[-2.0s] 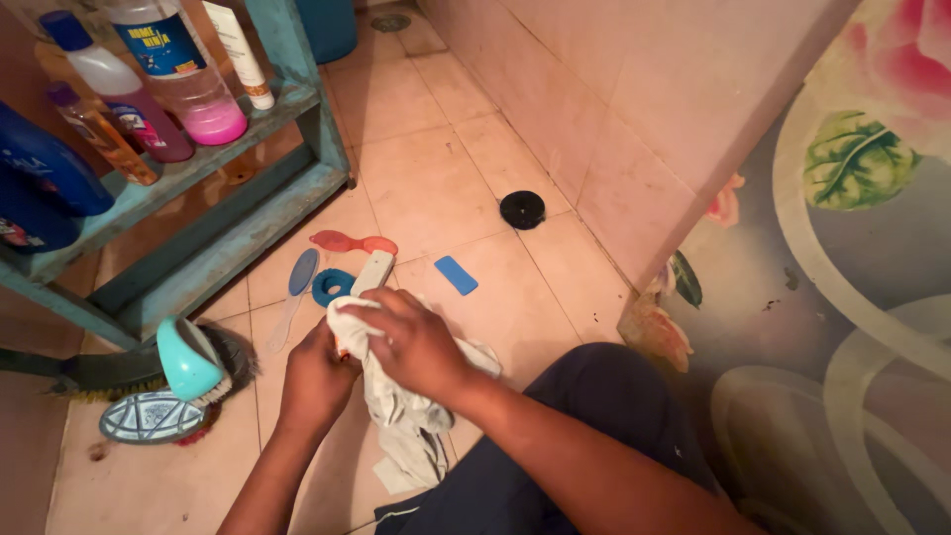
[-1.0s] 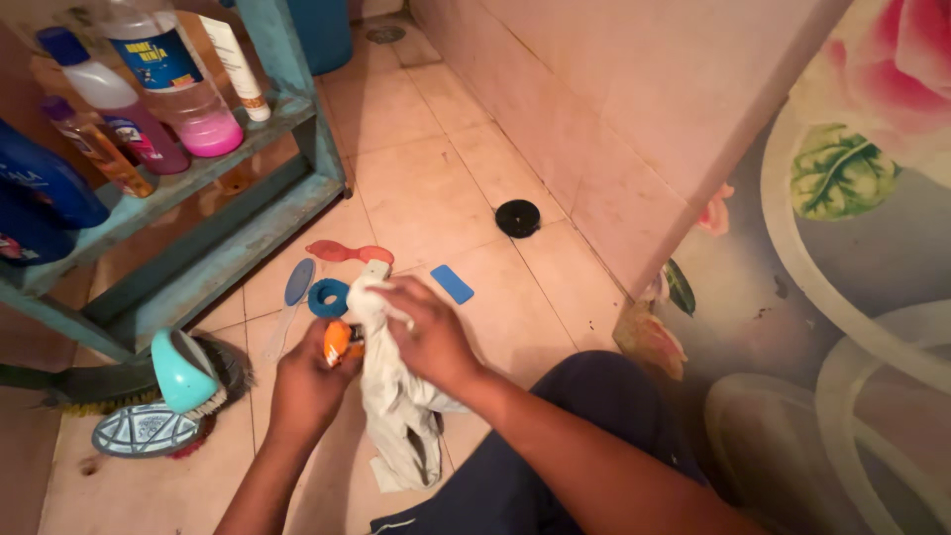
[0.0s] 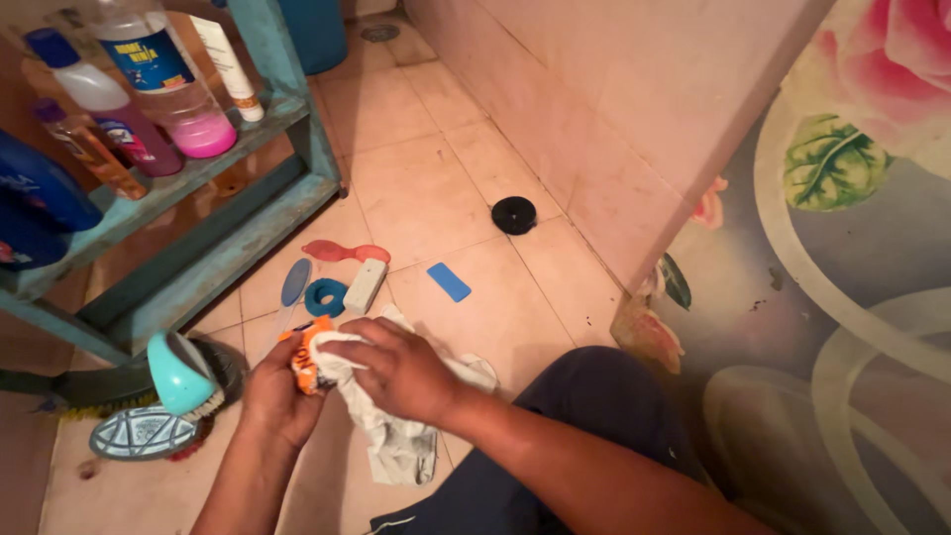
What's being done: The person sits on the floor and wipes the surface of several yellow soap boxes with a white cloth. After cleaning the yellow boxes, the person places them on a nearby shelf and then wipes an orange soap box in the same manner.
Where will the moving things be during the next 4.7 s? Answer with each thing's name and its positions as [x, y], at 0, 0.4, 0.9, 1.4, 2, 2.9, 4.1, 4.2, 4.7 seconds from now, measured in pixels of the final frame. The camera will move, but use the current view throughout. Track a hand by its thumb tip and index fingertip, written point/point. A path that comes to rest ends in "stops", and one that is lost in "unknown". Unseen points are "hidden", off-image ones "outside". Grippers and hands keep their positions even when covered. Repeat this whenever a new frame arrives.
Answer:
orange soap packet: [311, 355] [299, 345] [299, 351] [312, 342] [315, 349] [314, 342] [303, 334] [315, 337] [336, 335]
white cloth: [395, 413] [397, 418] [398, 402] [395, 393] [392, 404] [392, 389] [388, 409] [389, 389] [397, 401]
left hand: [293, 334]/[311, 327] [275, 333]/[298, 325] [273, 337]/[288, 330] [286, 332]/[304, 328] [291, 330]/[308, 327] [289, 330]/[298, 332] [300, 331]/[288, 331] [311, 330]/[305, 323] [325, 332]/[331, 317]
right hand: [362, 369]/[327, 342] [350, 384]/[312, 371] [375, 350]/[340, 325] [378, 341]/[347, 313] [372, 341]/[341, 310] [376, 334]/[351, 303] [364, 360]/[346, 336] [373, 336]/[358, 306] [377, 333]/[358, 298]

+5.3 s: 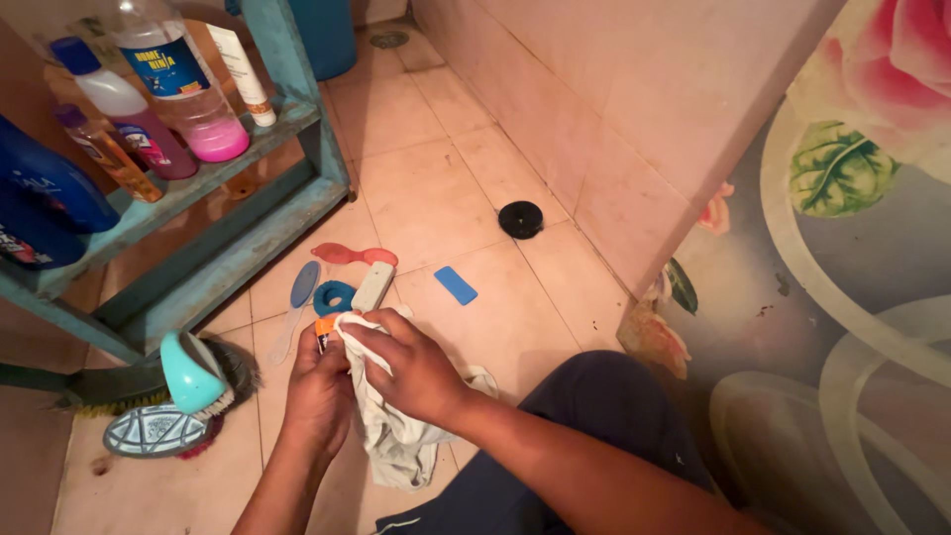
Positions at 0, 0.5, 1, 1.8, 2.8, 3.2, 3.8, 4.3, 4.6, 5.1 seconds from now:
orange soap packet: [330, 333] [344, 348] [366, 338] [346, 336] [349, 344] [351, 346] [336, 348] [334, 351] [348, 353] [332, 348]
white cloth: [398, 416] [403, 405] [411, 399] [409, 401] [410, 402] [410, 401] [405, 399] [394, 411] stops
left hand: [340, 334]/[340, 317] [368, 367]/[360, 319] [360, 365]/[359, 319] [341, 325]/[335, 317] [359, 357]/[351, 337] [358, 357]/[351, 339] [327, 340]/[332, 335] [313, 335]/[332, 337] [325, 336]/[347, 341] [311, 335]/[332, 333]
right hand: [373, 355]/[353, 319] [386, 338]/[362, 306] [395, 330]/[376, 298] [401, 331]/[397, 304] [381, 343]/[363, 310] [384, 341]/[364, 308] [382, 336]/[370, 309] [376, 343]/[360, 309] [382, 337]/[362, 304] [376, 344]/[354, 312]

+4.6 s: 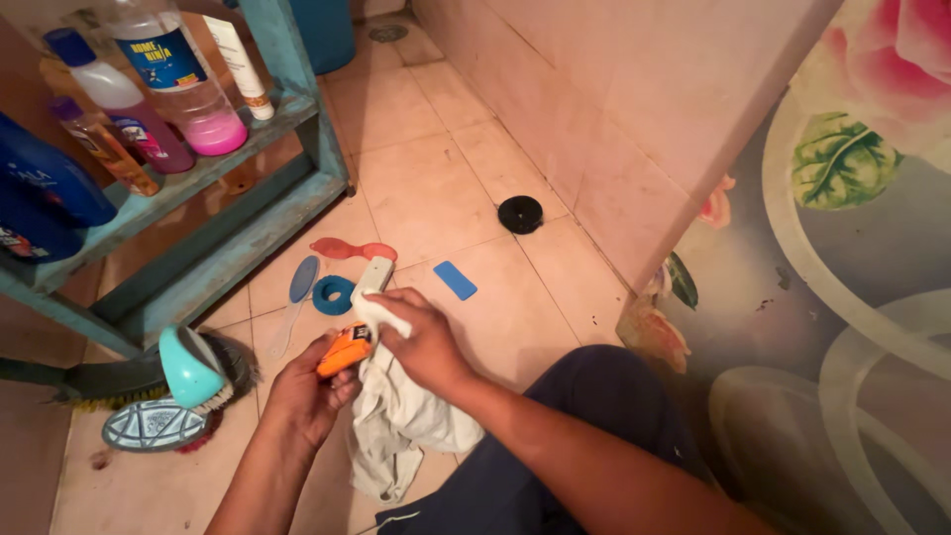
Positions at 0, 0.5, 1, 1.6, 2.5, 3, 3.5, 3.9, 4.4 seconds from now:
orange soap packet: [345, 349] [329, 344] [343, 355] [308, 356] [334, 348] [354, 374] [354, 377] [357, 369] [316, 358]
white cloth: [398, 407] [392, 407] [391, 419] [384, 429] [394, 407] [396, 410] [394, 418] [398, 408] [384, 423]
left hand: [322, 332]/[344, 337] [308, 331]/[329, 329] [338, 345]/[344, 337] [300, 338]/[321, 331] [308, 333]/[345, 330] [338, 329]/[372, 326] [331, 336]/[361, 358] [342, 333]/[370, 341] [294, 338]/[327, 326]
right hand: [379, 332]/[359, 299] [373, 340]/[351, 307] [371, 356]/[348, 321] [357, 377]/[325, 346] [370, 342]/[356, 313] [368, 344]/[352, 314] [372, 359]/[345, 324] [381, 338]/[361, 305] [356, 364]/[330, 332]

